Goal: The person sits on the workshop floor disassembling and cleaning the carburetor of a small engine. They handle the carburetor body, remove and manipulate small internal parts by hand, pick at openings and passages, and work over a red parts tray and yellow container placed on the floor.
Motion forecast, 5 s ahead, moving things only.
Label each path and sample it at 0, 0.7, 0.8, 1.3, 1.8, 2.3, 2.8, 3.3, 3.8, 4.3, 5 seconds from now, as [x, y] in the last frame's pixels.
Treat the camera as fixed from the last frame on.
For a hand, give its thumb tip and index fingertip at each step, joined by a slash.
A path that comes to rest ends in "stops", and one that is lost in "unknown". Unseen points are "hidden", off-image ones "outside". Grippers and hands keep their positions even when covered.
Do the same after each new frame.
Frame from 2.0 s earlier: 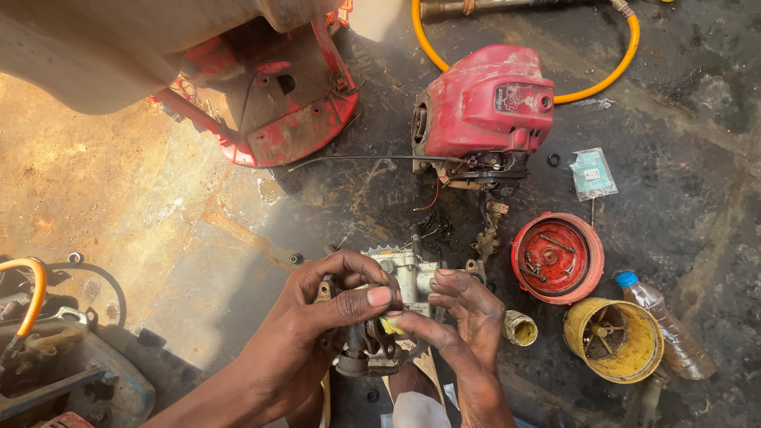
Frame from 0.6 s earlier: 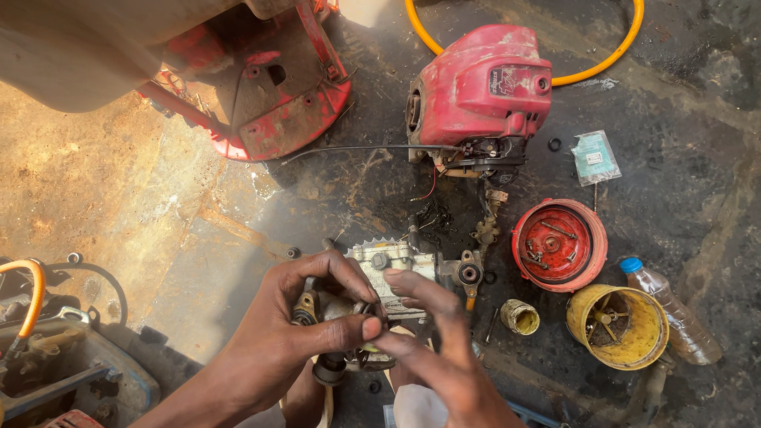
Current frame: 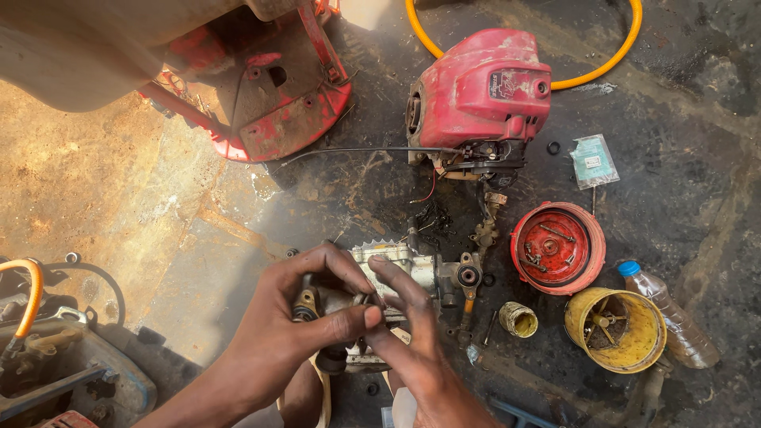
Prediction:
small dark metal housing with brass flange: [337, 316] [319, 311] [325, 318] [323, 320] [293, 310] [263, 299] [286, 304] [288, 306] [294, 313] [330, 331] [323, 343]
left hand: [375, 320]/[362, 305] [348, 298]/[342, 291] [350, 305]/[348, 300] [358, 313]/[348, 306] [352, 371]/[374, 345] [289, 293]/[286, 281] [296, 291]/[296, 285] [300, 291]/[302, 287] [311, 289]/[315, 292] [349, 294]/[353, 303] [347, 314]/[352, 318]
right hand: [352, 371]/[355, 283] [408, 393]/[384, 324] [381, 398]/[372, 333] [337, 424]/[343, 322] [502, 304]/[358, 298] [563, 347]/[525, 317] [506, 339]/[526, 322] [504, 324]/[519, 318] [506, 327]/[539, 312] [443, 375]/[459, 338] [355, 406]/[357, 349]

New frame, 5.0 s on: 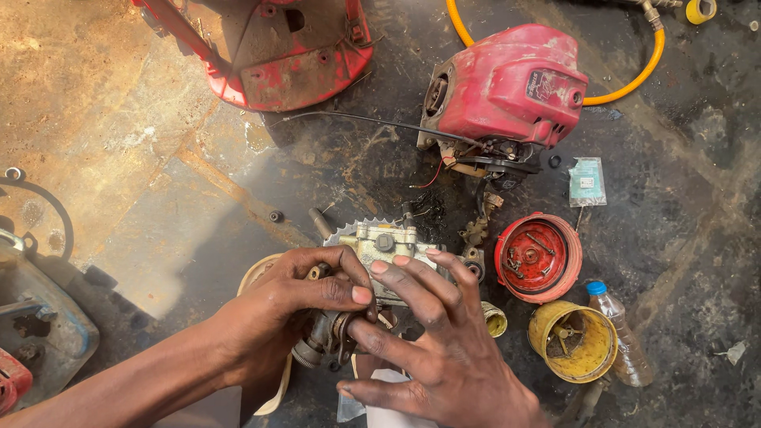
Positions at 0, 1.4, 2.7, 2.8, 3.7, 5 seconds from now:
small dark metal housing with brass flange: [328, 319] [339, 294] [325, 280] [317, 273] [311, 351] [322, 327]
left hand: [361, 293]/[361, 297] [375, 293]/[365, 270] [364, 282]/[349, 266] [356, 276]/[347, 263] [345, 341]/[353, 338] [354, 295]/[365, 294]
right hand: [347, 388]/[361, 330] [435, 395]/[362, 281] [414, 371]/[369, 279] [406, 368]/[376, 276] [418, 366]/[415, 372] [370, 348]/[340, 296]

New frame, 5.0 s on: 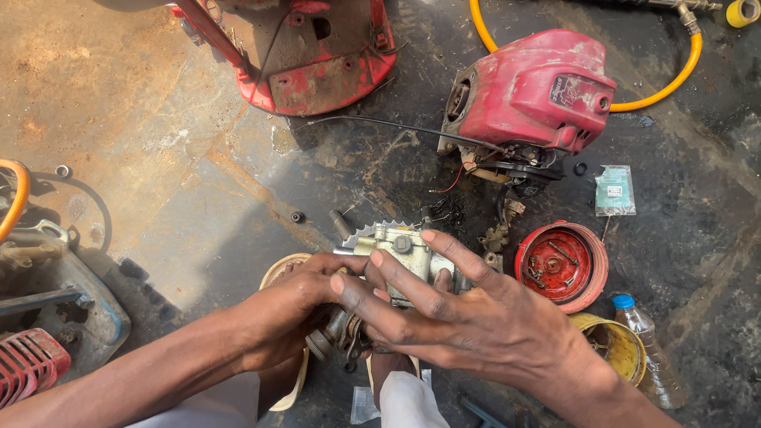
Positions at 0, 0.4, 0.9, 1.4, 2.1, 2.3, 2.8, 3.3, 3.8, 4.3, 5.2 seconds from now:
small dark metal housing with brass flange: [338, 323] [340, 299] [340, 298] [340, 307] [342, 315] [339, 299] [343, 277] [337, 264] [332, 257] [320, 248] [339, 270]
left hand: [370, 293]/[381, 293] [379, 273]/[373, 276] [374, 272]/[368, 272] [376, 286]/[373, 283] [383, 297]/[375, 297] [375, 280]/[361, 282] [382, 275]/[367, 270] [373, 261]/[359, 252] [369, 250]/[355, 239] [362, 246]/[343, 230] [381, 274]/[360, 259]
right hand: [384, 346]/[356, 293] [404, 326]/[375, 306] [400, 344]/[371, 303] [436, 347]/[421, 320] [398, 349]/[375, 325] [398, 353]/[371, 312] [384, 355]/[360, 302] [401, 370]/[384, 307] [410, 368]/[381, 274] [421, 368]/[371, 291] [400, 308]/[378, 293]

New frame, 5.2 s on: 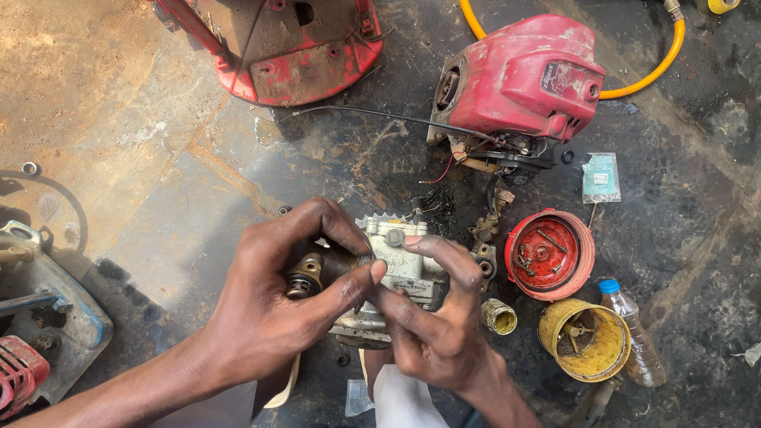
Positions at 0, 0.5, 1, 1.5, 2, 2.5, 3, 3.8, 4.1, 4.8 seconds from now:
small dark metal housing with brass flange: [333, 269] [324, 265] [319, 258] [309, 258] [301, 238] [276, 233] [240, 226] [251, 222] [247, 236] [267, 267]
left hand: [377, 272]/[355, 257] [371, 263]/[353, 258] [355, 232]/[344, 232] [340, 220]/[330, 220] [344, 215]/[326, 210] [300, 214]/[281, 211] [257, 215]/[250, 212] [266, 223]/[258, 218] [280, 230]/[281, 228] [309, 279]/[298, 260]
right hand: [395, 303]/[373, 290] [417, 335]/[401, 314] [394, 407]/[386, 258] [342, 373]/[365, 256] [336, 369]/[360, 244] [353, 360]/[340, 239] [331, 310]/[333, 243] [323, 357]/[332, 288] [363, 345]/[376, 272] [339, 365]/[333, 299]

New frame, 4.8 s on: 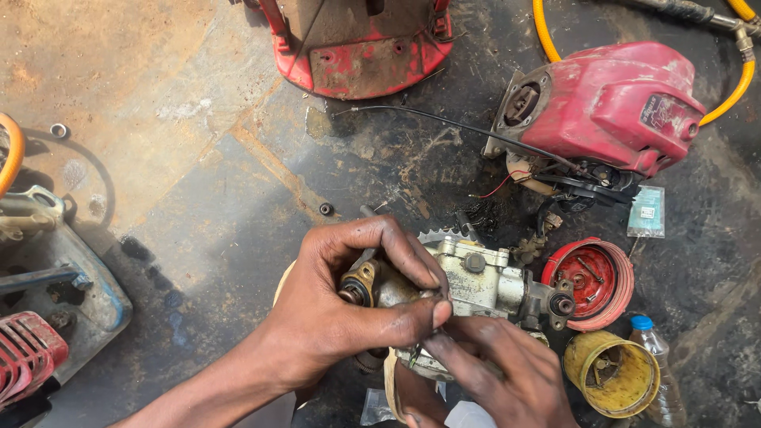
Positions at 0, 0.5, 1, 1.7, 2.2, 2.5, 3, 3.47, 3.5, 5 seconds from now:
small dark metal housing with brass flange: [384, 297] [407, 300] [419, 314] [430, 296] [419, 284] [416, 283] stops
left hand: [436, 318]/[420, 294] [455, 323]/[431, 300] [441, 304]/[425, 282] [460, 289]/[435, 266] [460, 285]/[436, 269] [458, 286]/[435, 273] [456, 281]/[434, 269] [459, 289]/[438, 274] [459, 290]/[439, 275] [448, 262]/[441, 241]
right hand: [422, 402]/[434, 334] [463, 393]/[459, 354] [458, 399]/[465, 355] [446, 387]/[457, 334] [472, 394]/[457, 337] [444, 374]/[451, 321] [453, 387]/[460, 354] [485, 388]/[470, 330] [480, 389]/[467, 328] [446, 384]/[486, 357]

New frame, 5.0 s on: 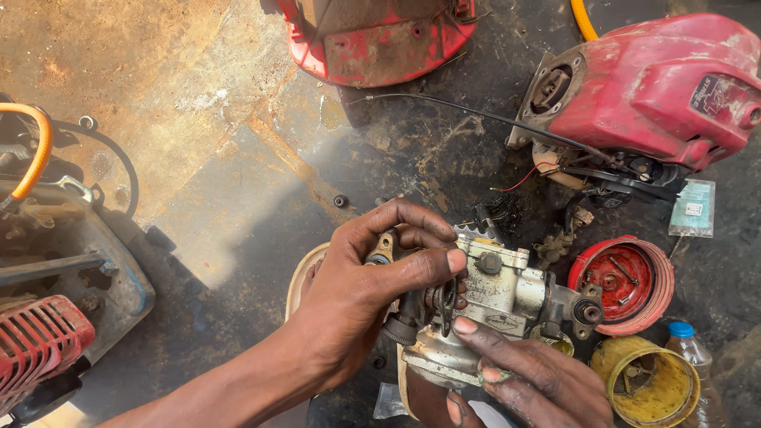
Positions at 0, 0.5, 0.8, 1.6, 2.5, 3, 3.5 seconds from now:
left hand: [454, 267]/[448, 242] [453, 293]/[448, 244] [459, 296]/[450, 250] [465, 303]/[455, 275] [465, 294]/[463, 261] [468, 299]/[464, 263] [469, 318]/[457, 269]
right hand: [452, 395]/[495, 371] [456, 396]/[476, 355] [474, 397]/[510, 346] [450, 382]/[463, 322] [443, 377]/[481, 310] [447, 384]/[474, 329] [439, 361]/[464, 326]

